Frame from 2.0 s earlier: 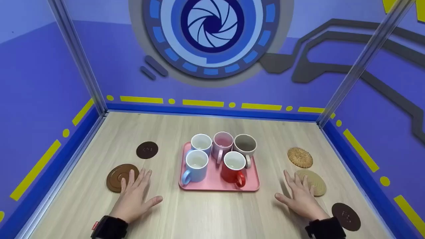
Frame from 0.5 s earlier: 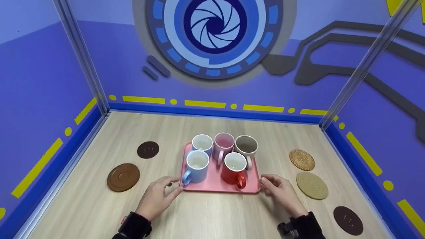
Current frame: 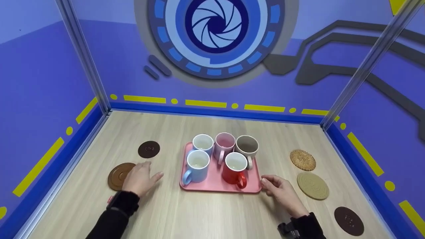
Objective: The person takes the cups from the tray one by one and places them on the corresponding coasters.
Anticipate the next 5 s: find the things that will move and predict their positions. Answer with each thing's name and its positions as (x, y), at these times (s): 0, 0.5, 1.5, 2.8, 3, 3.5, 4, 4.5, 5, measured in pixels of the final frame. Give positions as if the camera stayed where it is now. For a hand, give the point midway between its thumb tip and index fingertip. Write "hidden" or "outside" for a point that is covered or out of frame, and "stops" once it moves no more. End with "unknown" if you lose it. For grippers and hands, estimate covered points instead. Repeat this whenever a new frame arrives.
small dark brown coaster: (149, 149) (154, 144) (182, 132) (183, 132) (183, 132) (183, 132) (183, 132) (198, 131) (210, 131)
large brown wooden coaster: (122, 176) (122, 176) (122, 176) (125, 176) (127, 172) (138, 151) (160, 133) (174, 130) (178, 129)
left hand: (158, 170) (168, 161) (184, 144) (141, 193) (140, 190) (151, 168) (171, 147) (185, 144) (188, 143)
right hand: (263, 180) (254, 195) stops

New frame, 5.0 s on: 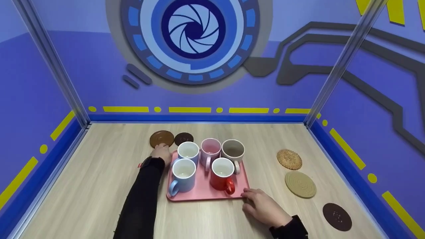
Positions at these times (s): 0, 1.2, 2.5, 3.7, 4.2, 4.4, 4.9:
large brown wooden coaster: (161, 139) (173, 139) stops
woven rattan coaster: (290, 159) (290, 159) (266, 149) (221, 138) stops
left hand: (174, 152) (172, 154) (180, 204) stops
right hand: (245, 201) (247, 200) (260, 160) (236, 151) (274, 156) (294, 170) (297, 190)

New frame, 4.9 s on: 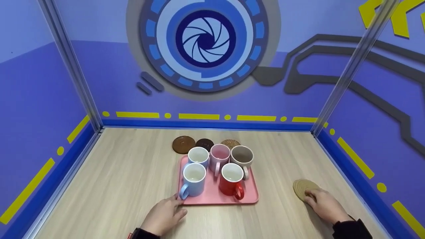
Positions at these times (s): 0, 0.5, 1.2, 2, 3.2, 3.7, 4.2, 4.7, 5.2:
beige round coaster: (307, 190) (300, 179) (265, 154) (252, 146) stops
small dark brown coaster: (348, 223) (348, 223) (348, 223) (348, 223) (347, 220) (335, 198) (305, 170) (278, 151) (270, 148)
right hand: (306, 198) (298, 188) (264, 164) (252, 161) (323, 221) (317, 199) (294, 173) (273, 165) (268, 162)

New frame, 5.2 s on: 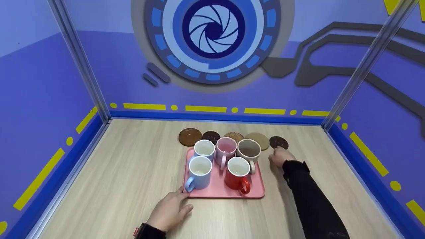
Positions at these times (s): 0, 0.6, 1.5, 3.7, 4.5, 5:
light blue mug: (205, 150) (205, 150) (200, 152) (191, 128) stops
light blue mug: (200, 172) (200, 172) (200, 172) (203, 155) (211, 127) (212, 128)
left hand: (194, 201) (186, 186) (193, 164) (198, 169) (214, 138) (212, 140)
right hand: (276, 157) (265, 185) (263, 199) stops

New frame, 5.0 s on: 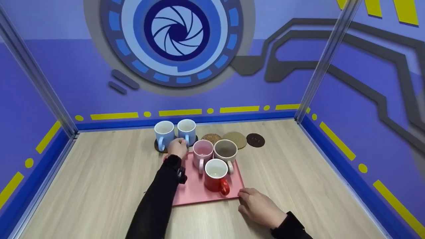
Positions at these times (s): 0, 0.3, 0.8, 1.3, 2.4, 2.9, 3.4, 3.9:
taupe mug: (225, 153) (225, 153) (226, 152) (228, 138) (211, 131) stops
red mug: (216, 175) (216, 175) (216, 175) (216, 175) (216, 175) (220, 174) (249, 132) (233, 129)
pink mug: (203, 153) (203, 153) (203, 153) (203, 153) (202, 153) (203, 153) (217, 166) (226, 168)
left hand: (188, 144) (197, 160) (203, 167) (205, 168) (205, 170) (208, 170) (221, 183) (234, 185)
right hand: (242, 200) (241, 198) (229, 172) (240, 149) unknown

